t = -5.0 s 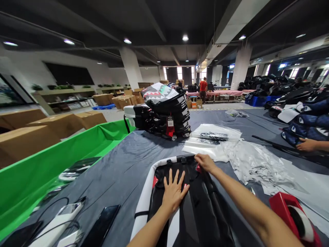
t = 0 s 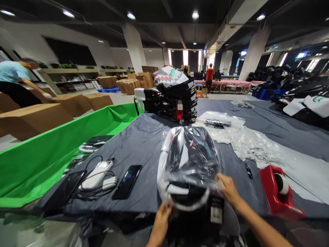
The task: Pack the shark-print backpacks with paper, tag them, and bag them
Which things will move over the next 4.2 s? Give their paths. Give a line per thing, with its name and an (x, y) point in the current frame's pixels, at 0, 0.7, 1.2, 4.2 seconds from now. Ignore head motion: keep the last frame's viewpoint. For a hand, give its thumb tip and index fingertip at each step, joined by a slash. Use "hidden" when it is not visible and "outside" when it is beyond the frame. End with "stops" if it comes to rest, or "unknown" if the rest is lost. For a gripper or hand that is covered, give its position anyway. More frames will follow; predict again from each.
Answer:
black and white shark-print backpack: (189, 163) (189, 153) stops
clear plastic bag: (189, 168) (186, 166) (188, 166) (189, 176)
left hand: (172, 192)/(171, 193) (209, 187)/(205, 187) (214, 192)/(204, 195) unknown
right hand: (219, 179)/(217, 182) (219, 192)/(218, 191) (224, 198)/(217, 206) (255, 199)/(255, 202)

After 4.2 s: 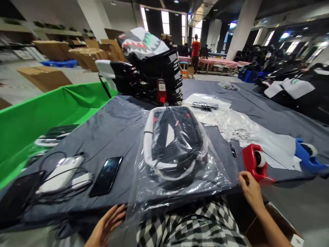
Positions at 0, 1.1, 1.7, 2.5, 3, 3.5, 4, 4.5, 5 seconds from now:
clear plastic bag: (177, 161) (179, 153) (180, 151) (179, 151) (178, 149) (178, 150) (175, 149) (178, 148) (178, 146)
strip of clear tape: hidden hidden hidden hidden hidden (269, 179) (270, 181) (219, 176) (190, 153)
right hand: (238, 175)/(238, 177) (228, 173)/(227, 167) (222, 154)/(220, 156) (224, 154)/(221, 158) (223, 152)/(221, 157) (273, 176)/(273, 180) (274, 178)/(274, 183) (218, 176)/(219, 181) (189, 163)/(190, 150)

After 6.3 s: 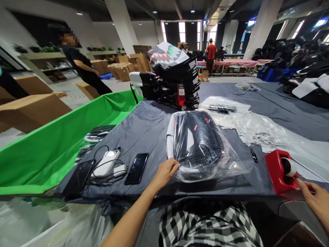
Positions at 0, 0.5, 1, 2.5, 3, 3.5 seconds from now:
black and white shark-print backpack: (196, 144) (196, 144) (196, 145) (198, 146) (203, 141) (58, 94)
clear plastic bag: (203, 149) (203, 149) (203, 149) (202, 151) (205, 142) (57, 99)
strip of clear tape: (296, 178) (299, 183) (262, 206) hidden hidden hidden
left hand: (178, 164)/(178, 168) (179, 164)/(178, 168) (177, 166)/(175, 171) (168, 152)/(166, 152) (186, 163)/(178, 147) (93, 148)/(106, 142)
right hand: (297, 179)/(301, 187) (298, 184)/(305, 192) (265, 199)/(268, 213) (198, 166)/(198, 161) unknown

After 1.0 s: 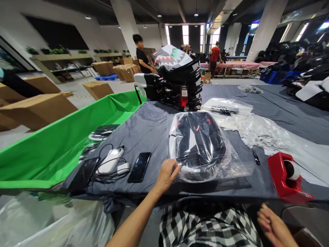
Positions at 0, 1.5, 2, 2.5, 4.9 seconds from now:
black and white shark-print backpack: (198, 145) (200, 146) (205, 141) (69, 93) hidden
clear plastic bag: (205, 150) (203, 151) (206, 142) (68, 97) hidden
left hand: (179, 165)/(176, 170) (170, 151)/(168, 151) (188, 162)/(180, 147) (99, 145)/(112, 139) (201, 177)/(210, 164)
right hand: (266, 201)/(269, 215) (199, 165)/(200, 160) unknown

